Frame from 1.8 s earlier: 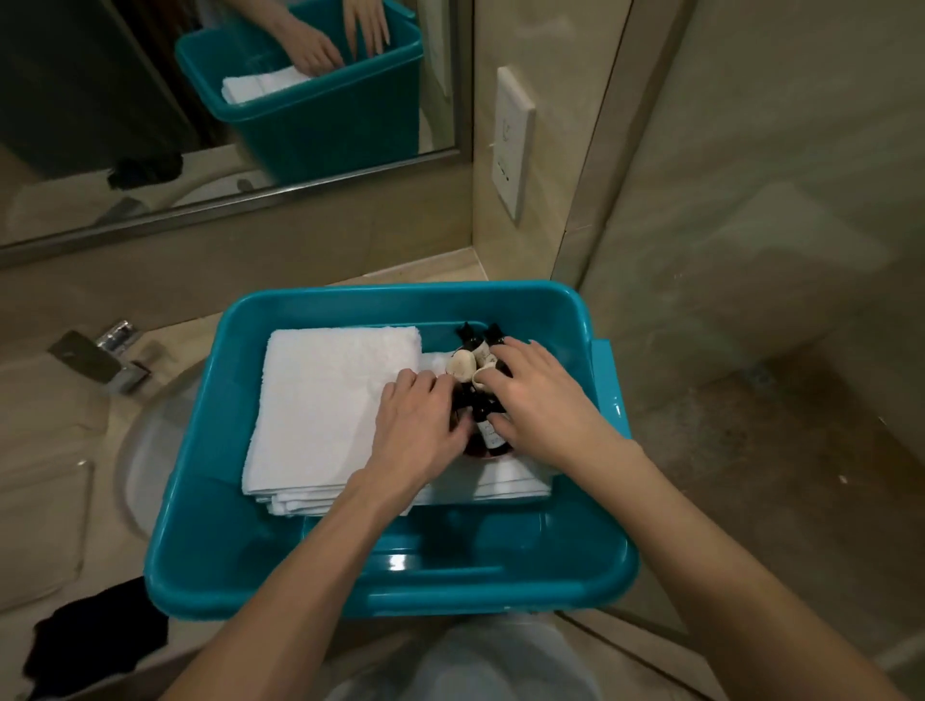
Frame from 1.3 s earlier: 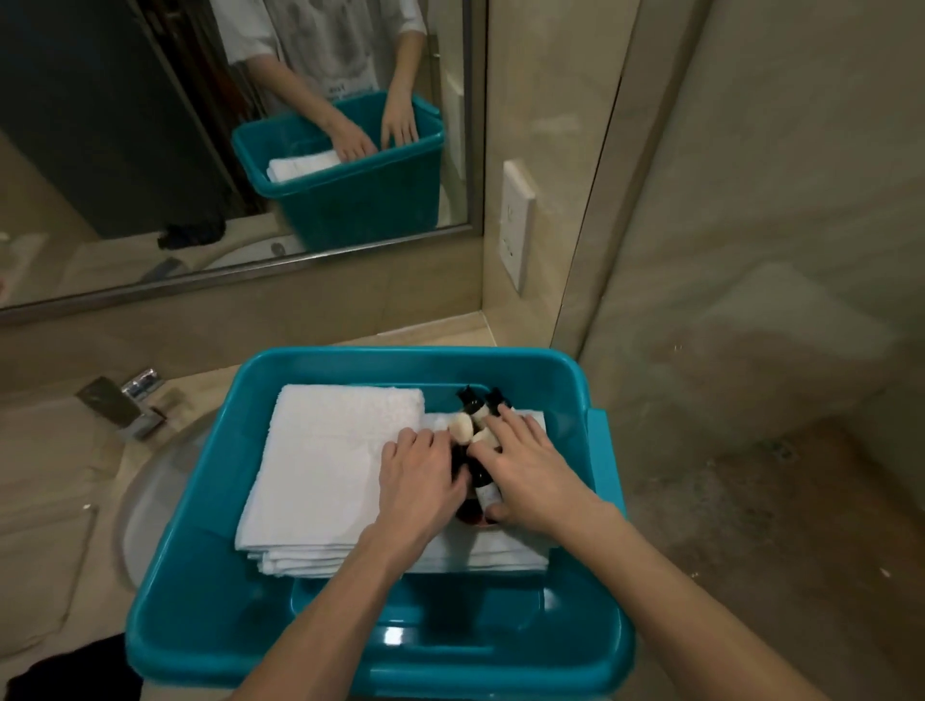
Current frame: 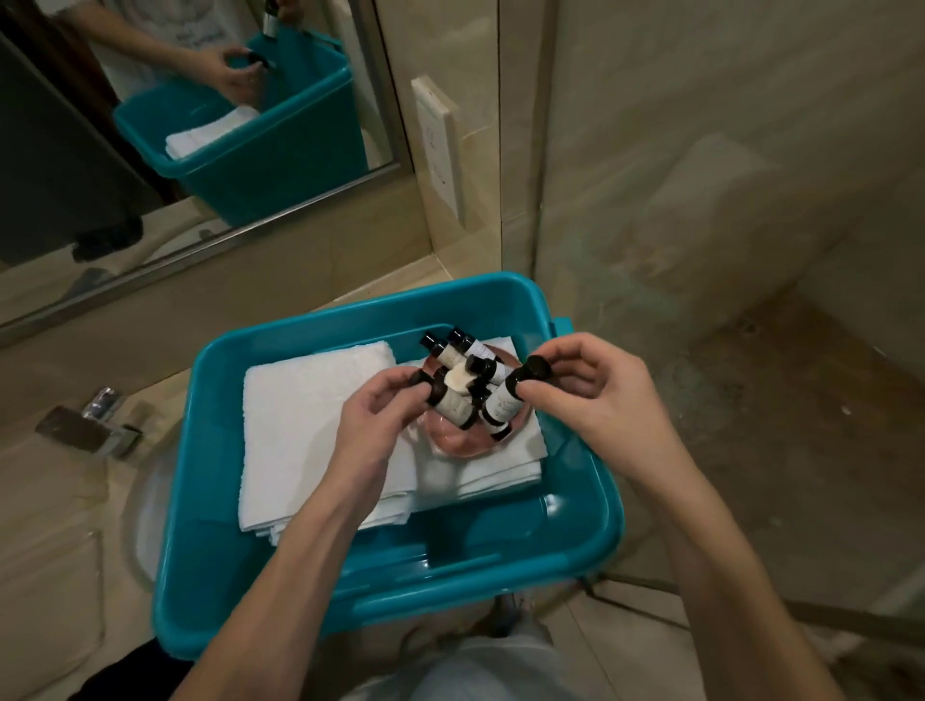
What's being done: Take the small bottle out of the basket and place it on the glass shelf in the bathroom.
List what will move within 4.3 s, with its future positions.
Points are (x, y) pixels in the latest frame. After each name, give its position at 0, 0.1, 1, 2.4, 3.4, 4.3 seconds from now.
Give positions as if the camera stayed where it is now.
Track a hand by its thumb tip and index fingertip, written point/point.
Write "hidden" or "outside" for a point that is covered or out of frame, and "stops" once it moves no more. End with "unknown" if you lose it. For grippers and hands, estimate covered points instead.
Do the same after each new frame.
small dark bottle with beige label: (449, 402) (448, 407) outside outside outside outside
small dark bottle with white label: (512, 395) (516, 408) outside outside outside outside
left hand: (427, 393)/(429, 380) (417, 389)/(420, 376) outside outside outside outside
right hand: (520, 395)/(533, 367) (524, 401)/(537, 378) outside outside outside outside

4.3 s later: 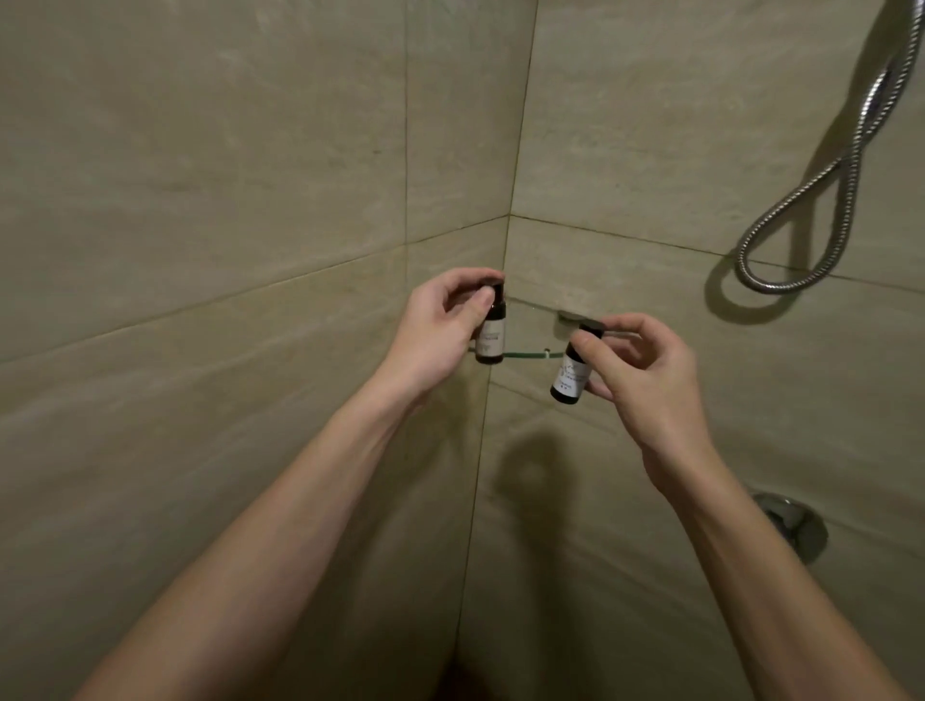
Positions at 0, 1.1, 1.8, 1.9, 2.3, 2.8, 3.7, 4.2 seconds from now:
small dark bottle with beige label: (491, 327) (518, 283) (518, 277) (518, 277) (519, 275) (519, 275) (532, 284) hidden
small dark bottle with white label: (575, 367) (545, 282) (542, 282) (542, 282) (542, 281) (544, 281) (554, 285) hidden
left hand: (485, 293)/(501, 274) (507, 263)/(526, 254) (516, 293)/(506, 259) (517, 294)/(504, 262) (517, 291)/(504, 263) (517, 292)/(505, 263) (619, 333)/(612, 325) (589, 648)/(586, 633)
right hand: (578, 336)/(590, 328) (529, 266)/(543, 260) (526, 298)/(534, 276) (526, 299)/(535, 280) (530, 300)/(539, 289) (522, 303)/(535, 297) (636, 388)/(638, 376) outside

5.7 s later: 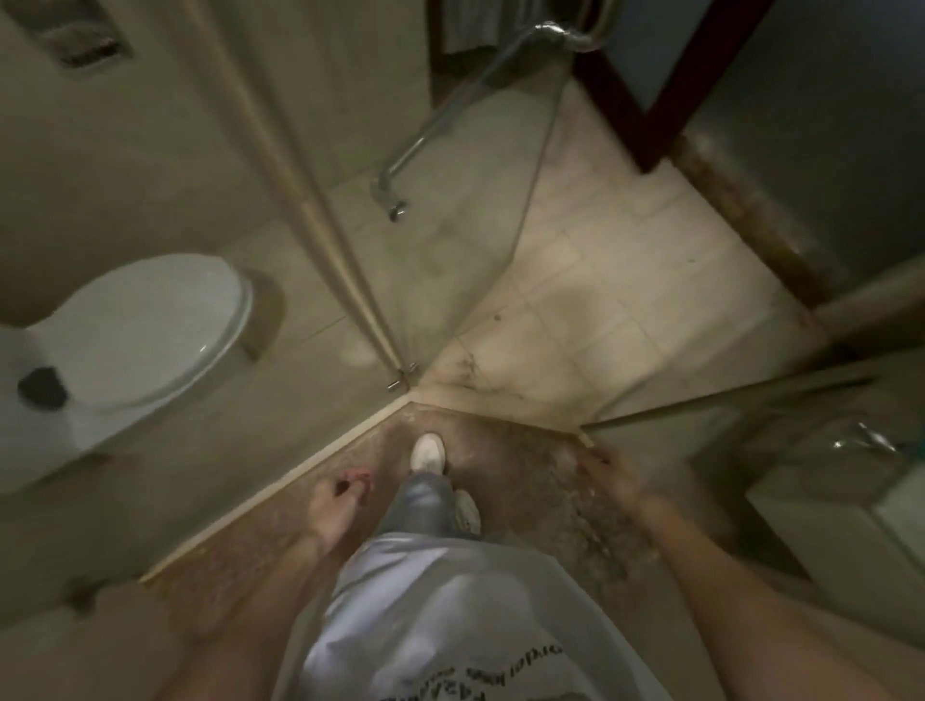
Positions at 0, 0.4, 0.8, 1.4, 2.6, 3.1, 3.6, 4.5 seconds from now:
left hand: (356, 489)/(371, 485) (411, 404)/(411, 408) (470, 327)/(473, 332) (525, 260)/(528, 262) (779, 161)/(782, 168) (833, 171)/(827, 179) outside outside
right hand: (577, 456)/(579, 470) (595, 474)/(597, 478) (595, 478)/(588, 489) (685, 267)/(678, 277) (748, 315)/(736, 320) outside outside outside

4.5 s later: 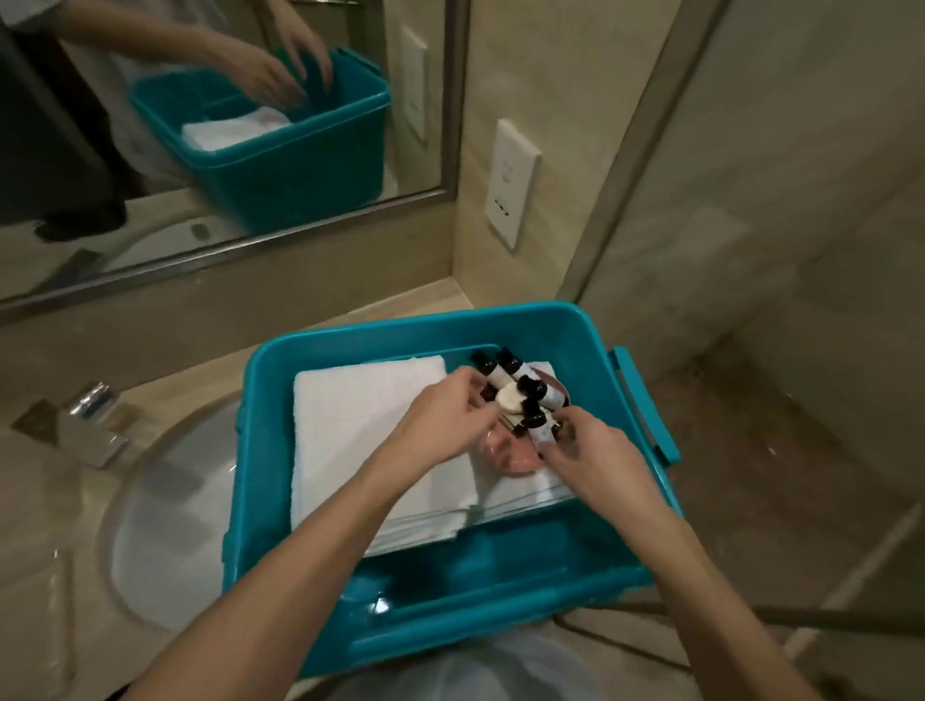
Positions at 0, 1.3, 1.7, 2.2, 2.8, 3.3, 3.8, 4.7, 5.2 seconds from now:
small dark bottle with beige label: hidden (476, 343) (474, 360) (560, 522) outside outside outside outside outside
small dark bottle with white label: (539, 426) (528, 348) (523, 368) (641, 552) outside hidden outside outside outside
left hand: (500, 407)/(491, 390) (469, 324)/(459, 325) (465, 329)/(460, 334) (590, 473)/(577, 474) outside outside outside outside outside
right hand: (537, 440)/(547, 421) (527, 340)/(524, 335) (527, 353)/(513, 360) (656, 528)/(642, 523) outside unknown

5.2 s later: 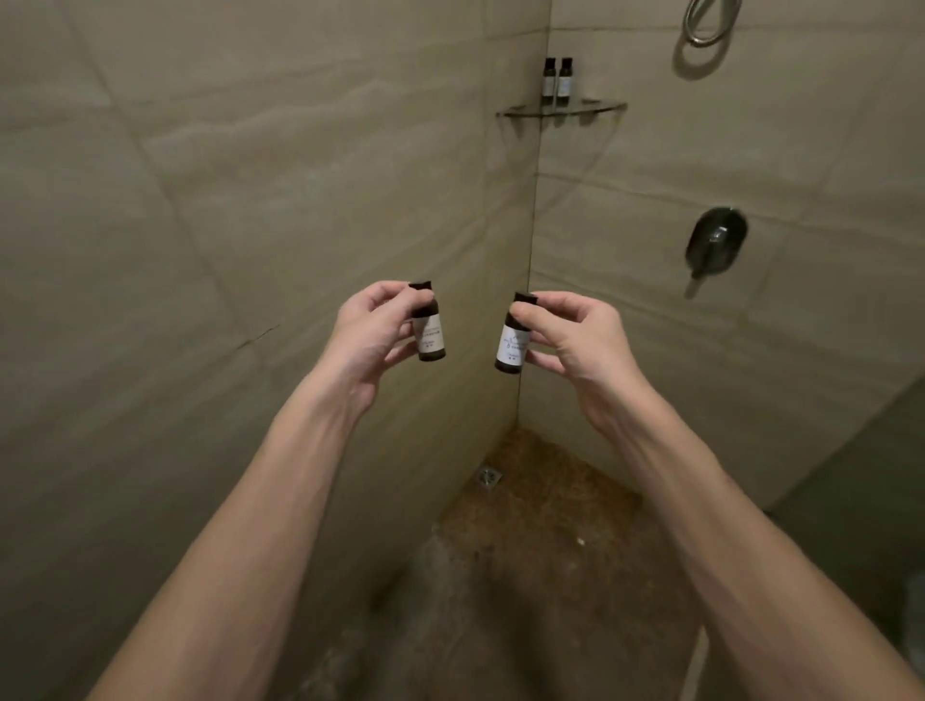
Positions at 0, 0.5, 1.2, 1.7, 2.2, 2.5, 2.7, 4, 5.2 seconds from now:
small dark bottle with beige label: (426, 324) (479, 225) (515, 100) (544, 85) (548, 96) (546, 98) (544, 97) (539, 95) (535, 103)
small dark bottle with white label: (515, 335) (554, 232) (555, 119) (567, 92) (563, 98) (564, 97) (563, 97) (557, 96) (554, 103)
left hand: (430, 295)/(421, 292) (487, 192)/(479, 188) (508, 67)/(506, 64) (542, 55)/(540, 52) (552, 69)/(549, 64) (549, 72)/(547, 66) (549, 72)/(543, 66) (547, 92)/(539, 87) (523, 126)/(516, 112)
right hand: (514, 310)/(521, 303) (551, 197)/(556, 193) (538, 84)/(550, 79) (555, 63)/(564, 57) (557, 70)/(566, 66) (558, 71)/(566, 65) (556, 88)/(566, 77) (551, 96)/(560, 102) (614, 120)/(612, 120)

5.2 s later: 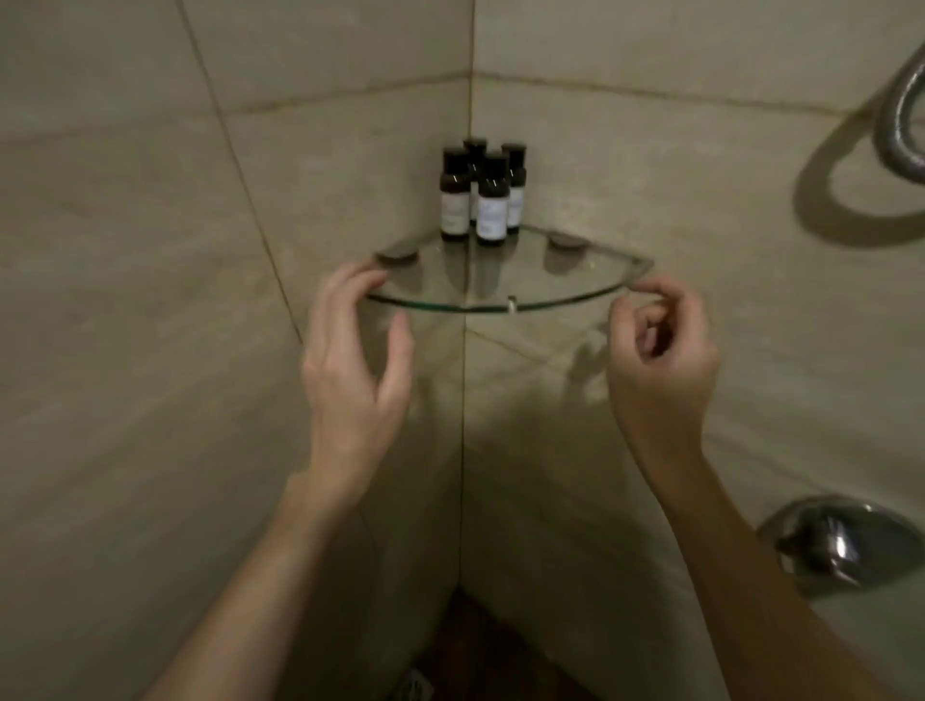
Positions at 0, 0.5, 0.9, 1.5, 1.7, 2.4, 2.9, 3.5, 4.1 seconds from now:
left hand: (393, 315)/(372, 278) (416, 639)/(414, 622) outside outside outside unknown
right hand: (629, 305)/(624, 304) (596, 603)/(594, 614) outside outside unknown

